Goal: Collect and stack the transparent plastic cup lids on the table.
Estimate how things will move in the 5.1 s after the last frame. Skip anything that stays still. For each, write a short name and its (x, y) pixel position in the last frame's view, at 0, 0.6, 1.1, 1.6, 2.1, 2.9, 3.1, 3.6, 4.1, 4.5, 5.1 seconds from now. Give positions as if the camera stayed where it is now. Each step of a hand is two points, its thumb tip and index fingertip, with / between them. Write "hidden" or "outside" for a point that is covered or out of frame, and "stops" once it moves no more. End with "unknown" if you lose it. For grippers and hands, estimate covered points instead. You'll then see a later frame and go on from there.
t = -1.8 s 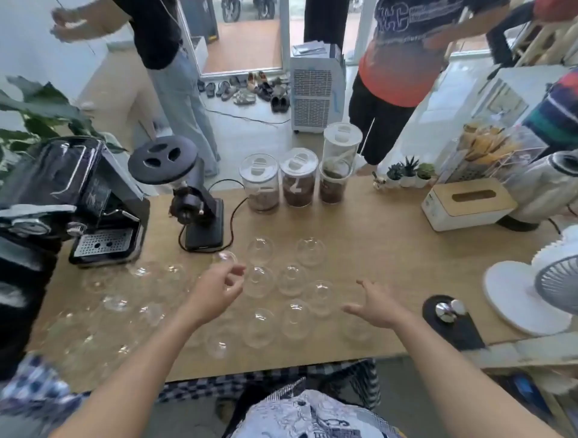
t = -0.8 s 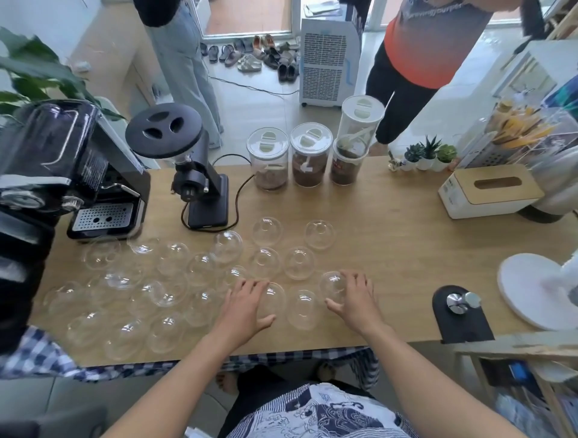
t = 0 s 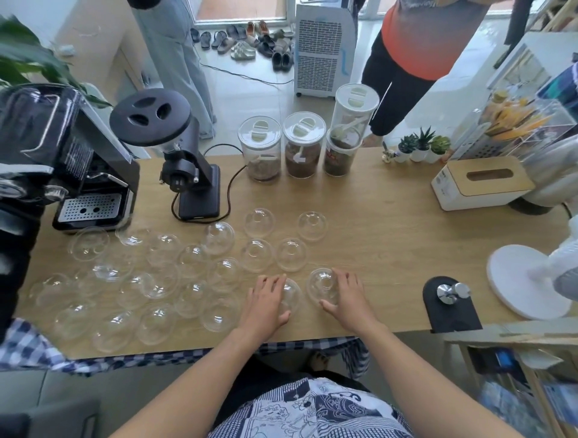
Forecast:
clear plastic dome lid: (323, 284) (318, 285) (315, 284) (318, 284) (317, 283) (315, 281) (294, 279) (265, 300) hidden hidden hidden
clear plastic dome lid: (286, 295) (281, 296) (281, 296) (276, 295) (273, 298) hidden hidden hidden hidden hidden hidden
clear plastic dome lid: (219, 312) (218, 313) (218, 314) (224, 280) (260, 293) (271, 297) hidden hidden hidden hidden hidden
clear plastic dome lid: (155, 325) (155, 325) (155, 325) (155, 325) (155, 325) (155, 325) (155, 325) (155, 325) (155, 325) (145, 322) (201, 314)
stack of clear dome lids: hidden hidden hidden hidden hidden (267, 300) (267, 299) (260, 302) (214, 309) (182, 317) (173, 323)
left hand: (292, 307)/(283, 270) (248, 303)/(245, 285) (233, 338)/(226, 324) (217, 290)/(223, 285) (242, 300)/(248, 293) (247, 298)/(250, 292) (249, 296)/(249, 292) (211, 301)/(215, 296) (171, 336)/(142, 320) (162, 328)/(147, 307) (210, 326)/(213, 300)
right hand: (319, 301)/(333, 270) (314, 307)/(327, 270) (307, 304)/(324, 265) (273, 317)/(280, 272) (294, 302)/(295, 267) (307, 295)/(324, 265) (288, 295)/(302, 262) (263, 316)/(268, 280) (225, 322)/(232, 287) (199, 330)/(217, 293) (224, 341)/(246, 303)

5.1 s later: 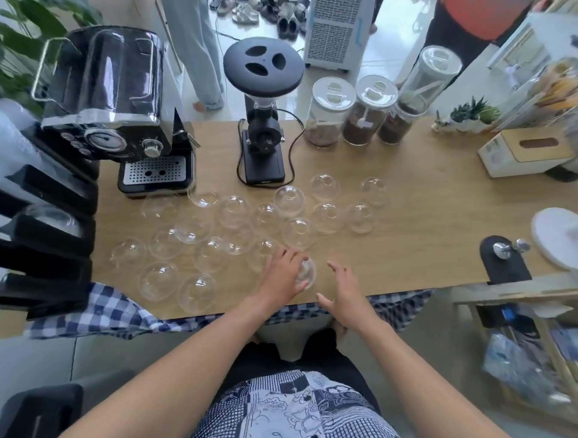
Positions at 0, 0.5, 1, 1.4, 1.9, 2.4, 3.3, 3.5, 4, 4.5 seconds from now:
clear plastic dome lid: (198, 294) (201, 291) (205, 288) (244, 260) (261, 264) (222, 275) hidden hidden hidden hidden
clear plastic dome lid: (265, 256) (265, 256) (264, 255) (295, 245) (280, 267) hidden hidden hidden hidden hidden
clear plastic dome lid: (159, 281) (159, 281) (159, 281) (159, 281) (159, 281) (159, 281) (159, 281) (158, 279) (167, 273) (184, 270)
clear plastic dome lid: (298, 234) (298, 234) (298, 234) (298, 234) (298, 234) (298, 234) (298, 234) (295, 242) (253, 248) (239, 272)
stack of clear dome lids: (301, 273) (289, 270) (289, 270) (289, 270) (277, 270) (237, 272) stops
left hand: (308, 280)/(305, 257) (231, 289)/(212, 260) (213, 303)/(195, 274) (249, 273)/(233, 239) (274, 278)/(263, 245) (228, 285)/(211, 253) (189, 272)/(158, 251) (180, 292)/(146, 268) (176, 279)/(150, 261) (191, 279)/(168, 258)
right hand: (317, 295)/(331, 261) (275, 267)/(284, 242) (255, 268)/(271, 241) (287, 261)/(302, 229) (275, 288)/(287, 252) (237, 291)/(244, 254) (286, 251)/(297, 226) (288, 257)/(296, 234) (239, 265)/(256, 235) (231, 288)/(237, 254)

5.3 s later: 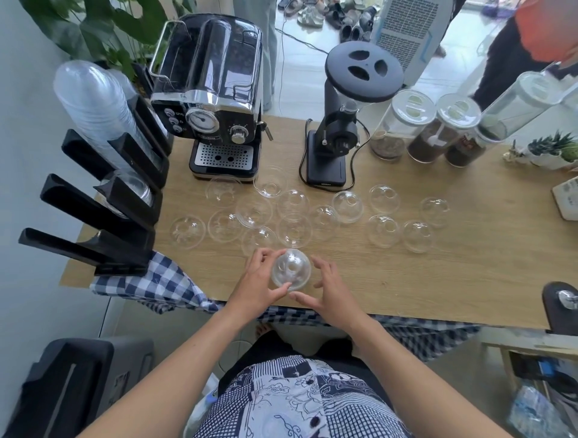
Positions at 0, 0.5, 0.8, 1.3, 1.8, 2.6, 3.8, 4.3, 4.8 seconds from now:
clear plastic dome lid: (259, 242) (259, 242) (262, 241) (273, 251) (291, 265) hidden hidden hidden hidden
clear plastic dome lid: (294, 231) (294, 231) (294, 232) (325, 218) (302, 257) (293, 267) hidden hidden hidden
stack of clear dome lids: (291, 269) (292, 269) (292, 269) (292, 269) (292, 268) (292, 268) (243, 257) stops
left hand: (292, 283)/(285, 249) (256, 254)/(254, 236) (266, 257)/(258, 253) (278, 266)/(266, 259) (298, 282)/(284, 243) (293, 292)/(282, 241) (221, 239)/(208, 244) (196, 242)/(180, 215) (193, 230)/(175, 212)
right hand: (292, 294)/(312, 254) (318, 252)/(311, 234) (311, 239)/(307, 233) (331, 227)/(324, 236) (321, 248)/(308, 270) (314, 269)/(318, 266) (252, 231)/(263, 246) (243, 226)/(257, 234) (265, 219)/(260, 223)

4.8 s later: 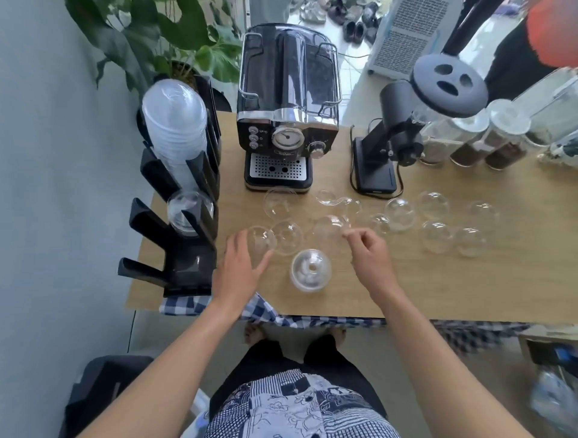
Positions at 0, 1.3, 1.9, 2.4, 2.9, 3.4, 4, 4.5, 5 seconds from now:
clear plastic dome lid: (259, 242) (305, 271) hidden hidden hidden hidden hidden hidden hidden
clear plastic dome lid: (285, 238) (285, 238) (285, 238) (288, 234) (280, 233) (303, 268) hidden hidden hidden
clear plastic dome lid: (377, 227) (377, 227) (377, 227) (379, 229) (379, 227) (328, 239) (302, 268) hidden hidden
left hand: (273, 249)/(248, 230) (312, 295)/(307, 252) (297, 263)/(287, 235) (305, 240)/(273, 224) (292, 236)/(265, 222) (315, 282)/(297, 248) (300, 281)/(266, 246) (304, 253)/(291, 268) (301, 248)/(293, 265)
right hand: (348, 235)/(341, 238) (317, 269)/(319, 258) (321, 260)/(330, 245) (370, 241)/(392, 218) (373, 234)/(396, 221) (326, 250)/(344, 226) (297, 286)/(309, 249) (316, 252)/(325, 263) (308, 248)/(309, 265)

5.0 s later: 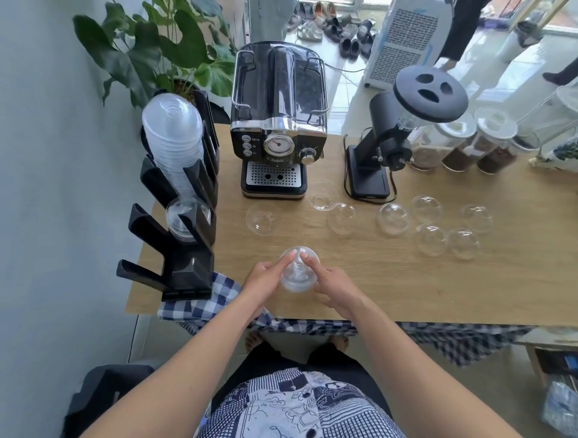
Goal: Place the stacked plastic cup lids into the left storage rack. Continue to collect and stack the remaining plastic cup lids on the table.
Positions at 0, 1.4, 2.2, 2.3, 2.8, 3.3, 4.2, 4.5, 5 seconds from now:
stack of clear dome lids: (299, 269) (174, 248) (186, 262) stops
clear plastic dome lid: (262, 219) (262, 219) (262, 219) (262, 219) (264, 224) (265, 229) (328, 255) (337, 254) (343, 252)
clear plastic dome lid: (342, 219) (342, 219) (342, 219) (342, 219) (342, 219) (343, 220) (337, 250) (336, 254) hidden
left hand: (294, 250)/(288, 268) (150, 227)/(149, 240) (156, 236)/(156, 245) (144, 224)/(134, 223) (258, 201)/(265, 203) (277, 249)/(274, 230) (312, 248)/(313, 245) (312, 232)/(314, 226) (322, 215)/(327, 207)
right hand: (300, 250)/(303, 268) (144, 227)/(202, 243) (168, 242)/(211, 247) (176, 240)/(217, 240) (289, 219)/(301, 210) (338, 229)/(358, 209) (337, 261)/(350, 237) (335, 265)/(345, 238) (392, 220)/(409, 199)

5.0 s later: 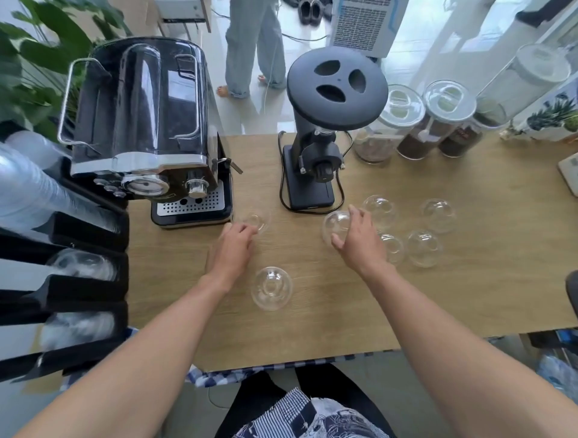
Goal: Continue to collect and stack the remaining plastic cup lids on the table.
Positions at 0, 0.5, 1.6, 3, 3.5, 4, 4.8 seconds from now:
clear plastic dome lid: (252, 222) (259, 246) hidden hidden hidden hidden hidden
clear plastic dome lid: (340, 228) (336, 232) (283, 291) hidden hidden hidden hidden
clear plastic dome lid: hidden hidden (336, 238) (304, 260) (289, 291) hidden hidden
clear plastic dome lid: (389, 248) (389, 248) (389, 248) (355, 248) (303, 279) hidden hidden
stack of clear dome lids: hidden hidden (281, 298) (297, 300) (290, 296) (308, 286) (333, 279)
left hand: (251, 241)/(257, 229) (248, 247)/(256, 240) (253, 284)/(259, 278) (312, 273)/(295, 239) (301, 311)/(281, 266) (310, 311)/(296, 265) (368, 232)/(359, 208)
right hand: (334, 236)/(353, 207) (328, 243)/(351, 218) (278, 311)/(289, 275) (351, 260)/(371, 237) (294, 294)/(314, 260) (301, 300)/(316, 266) (413, 251)/(429, 228)

